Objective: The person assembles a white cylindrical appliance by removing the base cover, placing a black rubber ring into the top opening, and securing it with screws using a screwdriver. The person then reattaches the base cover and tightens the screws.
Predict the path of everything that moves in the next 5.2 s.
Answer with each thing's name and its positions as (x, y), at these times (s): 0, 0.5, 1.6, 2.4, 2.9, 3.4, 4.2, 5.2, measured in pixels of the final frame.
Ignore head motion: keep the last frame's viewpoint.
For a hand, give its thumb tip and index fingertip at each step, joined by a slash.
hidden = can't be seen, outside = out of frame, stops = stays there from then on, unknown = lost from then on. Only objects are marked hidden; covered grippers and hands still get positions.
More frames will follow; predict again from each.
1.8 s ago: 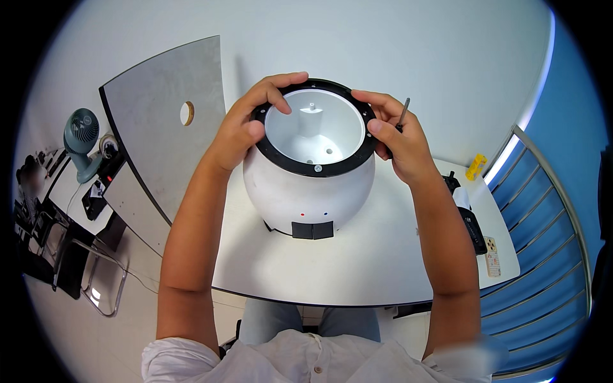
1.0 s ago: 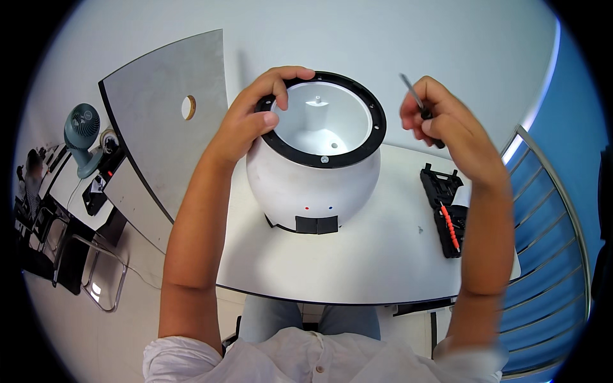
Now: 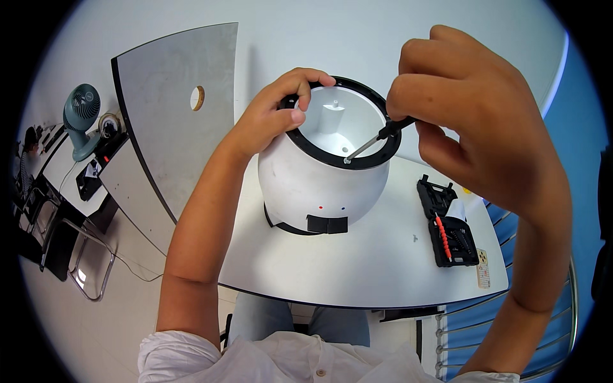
black-handled screwdriver: (391, 127) (381, 118) (386, 100) (395, 108) (376, 112) (395, 113) (385, 107) (389, 95)
right hand: (441, 116)/(419, 117) (413, 116)/(407, 102) (377, 110)/(393, 96) (406, 101)/(407, 89) (366, 94)/(389, 98) (383, 86)/(392, 92) (385, 72)/(389, 71) (421, 33)/(406, 60)

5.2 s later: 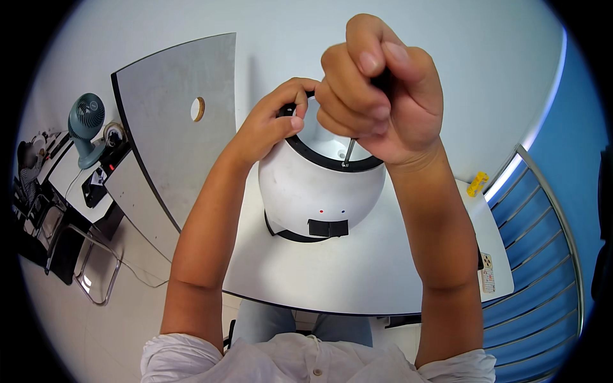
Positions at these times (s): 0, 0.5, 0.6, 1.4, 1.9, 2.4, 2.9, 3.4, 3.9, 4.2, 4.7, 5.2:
white round appliance with black ring: (322, 165) (322, 161) (319, 162) (318, 163) (320, 164) (316, 170) (324, 179) (329, 188) (329, 192) (319, 194) (335, 194) (319, 178)
black-handled screwdriver: (369, 105) (362, 97) (356, 102) (357, 103) (361, 106) (379, 143) (430, 183) (412, 221) (458, 196) (475, 205) (471, 226) (413, 170)
small silver screw: (345, 164) (343, 158) (344, 159) (344, 158) (346, 157) (342, 185) (342, 223) (342, 223) (342, 223) (342, 223) (342, 223) (344, 213)
left hand: (303, 120)/(295, 119) (300, 117)/(292, 117) (304, 117)/(295, 117) (301, 120)/(295, 116) (299, 119)/(291, 116) (302, 138)/(290, 127) (297, 178)/(287, 148) (290, 196)/(282, 161) (277, 202)/(274, 167) (254, 205)/(265, 171) (279, 205)/(280, 168) (299, 166)/(289, 142)
right hand: (400, 38)/(383, 68) (393, 31)/(326, 41) (385, 25)/(329, 45) (400, 42)/(335, 45) (386, 40)/(345, 49) (443, 113)/(379, 80) (529, 160)/(494, 170) (536, 192)/(476, 215) (547, 200)/(536, 163) (545, 211)/(537, 180) (551, 202)/(536, 171) (496, 133)/(453, 120)

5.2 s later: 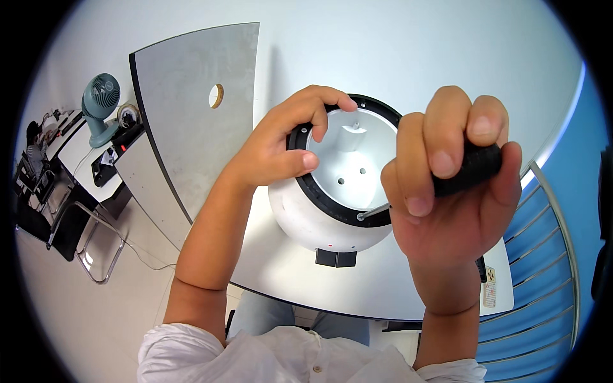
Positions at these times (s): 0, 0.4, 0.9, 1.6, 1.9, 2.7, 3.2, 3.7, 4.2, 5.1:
black-handled screwdriver: (443, 182) (422, 202) (428, 164) (441, 151) (443, 171) (435, 161) (464, 171) (460, 195) (441, 199) (447, 191)
small silver screw: (361, 216) (364, 211) (367, 204) (369, 194) hidden hidden (370, 201) (370, 215) stops
left hand: (319, 163)/(310, 137) (324, 152)/(316, 132) (329, 150)/(318, 129) (333, 144)/(320, 126) (333, 141)/(321, 124) (332, 137)/(319, 125) (328, 149)/(318, 128) (323, 162)/(316, 138) (322, 165)/(315, 138) (327, 164)/(320, 138)
right hand: (525, 154)/(489, 136) (508, 157)/(409, 171) (516, 129)/(416, 145) (515, 115)/(445, 114) (538, 151)/(447, 154) (520, 153)/(436, 130) (511, 127)/(472, 166) (511, 157)/(481, 175) (479, 225)/(487, 172) (457, 219)/(465, 148)

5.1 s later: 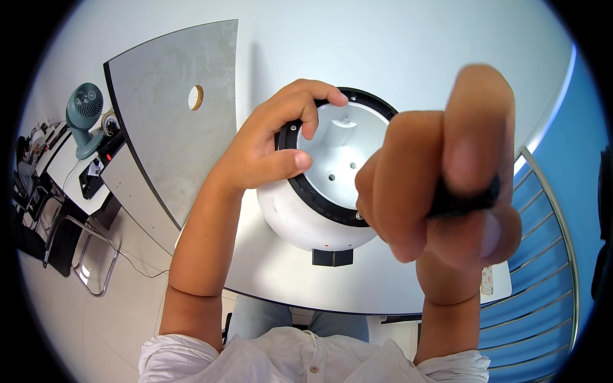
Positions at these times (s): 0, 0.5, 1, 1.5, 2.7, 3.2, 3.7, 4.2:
black-handled screwdriver: (448, 201) (451, 208) (452, 158) (443, 178) (450, 186) (449, 148) (439, 178) (439, 156)
small silver screw: (359, 215) (364, 211) (368, 207) (364, 211) hidden (376, 215) (379, 208) (382, 200)
left hand: (311, 164)/(302, 135) (308, 159)/(300, 132) (312, 156)/(300, 132) (310, 159)/(300, 132) (311, 150)/(298, 126) (315, 151)/(303, 130) (320, 146)/(306, 124) (317, 142)/(303, 122)
right hand: (460, 232)/(470, 149) (459, 209)/(467, 188) (507, 160)/(479, 128) (514, 190)/(471, 125) (545, 182)/(419, 147) (522, 132)/(444, 97) (530, 171)/(418, 128) (506, 137)/(427, 76)

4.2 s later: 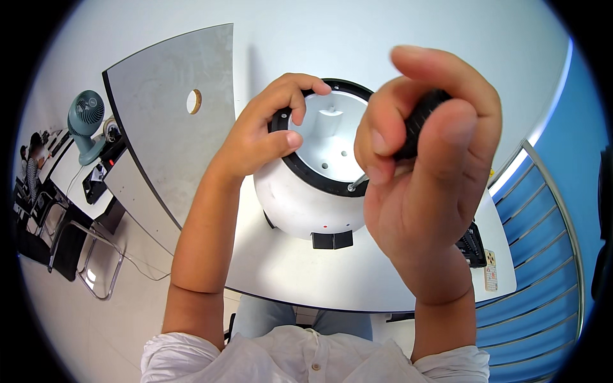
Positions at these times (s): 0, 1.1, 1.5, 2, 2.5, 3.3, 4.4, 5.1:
black-handled screwdriver: (407, 142) (398, 145) (405, 140) (377, 151) (403, 120) (435, 133) (373, 146) (377, 133)
small silver screw: (351, 188) (355, 181) (356, 179) (360, 174) (353, 167) hidden (353, 175) (348, 157)
left hand: (305, 140)/(293, 121) (311, 137)/(299, 120) (308, 133)/(293, 119) (311, 131)/(297, 116) (304, 126)/(290, 115) (304, 132)/(290, 117) (302, 133)/(289, 117) (296, 122)/(284, 114)
right hand: (477, 116)/(392, 65) (482, 99)/(395, 112) (471, 76)/(399, 108) (448, 115)/(370, 115) (448, 65)/(404, 76) (499, 114)/(415, 187) (452, 56)/(418, 121) (445, 42)/(419, 64)

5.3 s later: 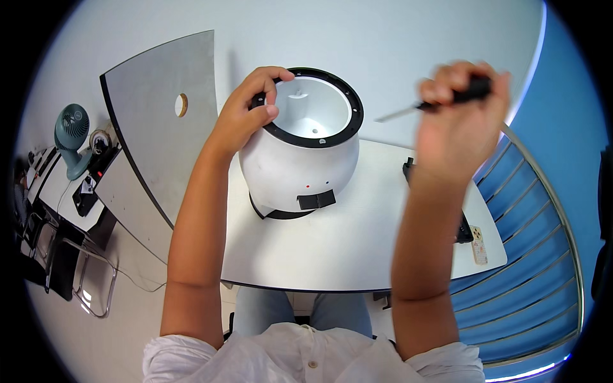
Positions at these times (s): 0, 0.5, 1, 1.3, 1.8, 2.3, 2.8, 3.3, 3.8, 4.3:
white round appliance with black ring: (301, 144) (303, 142) (300, 139) (299, 137) (302, 135) (294, 134) (291, 136) stops
black-handled screwdriver: (439, 101) (429, 236) (427, 205) (424, 181) (414, 135) (399, 86) (372, 103) (371, 103) (377, 94) (381, 93)
small silver screw: hidden hidden (402, 220) (402, 197) (398, 134) (353, 106) stops
left hand: (274, 112)/(265, 104) (252, 95)/(254, 93) (257, 80)/(262, 85) (257, 81)/(260, 86) (264, 110)/(258, 106) (268, 112)/(261, 107) (272, 111)/(265, 105) stops
right hand: (499, 74)/(471, 75) (411, 219)/(409, 218) (406, 215)/(407, 216) (404, 216)/(405, 215) (400, 135)/(404, 137) (369, 107)/(365, 103) (365, 106)/(362, 100) (366, 108)/(369, 105) (361, 107)/(369, 112) (359, 103)/(364, 107)

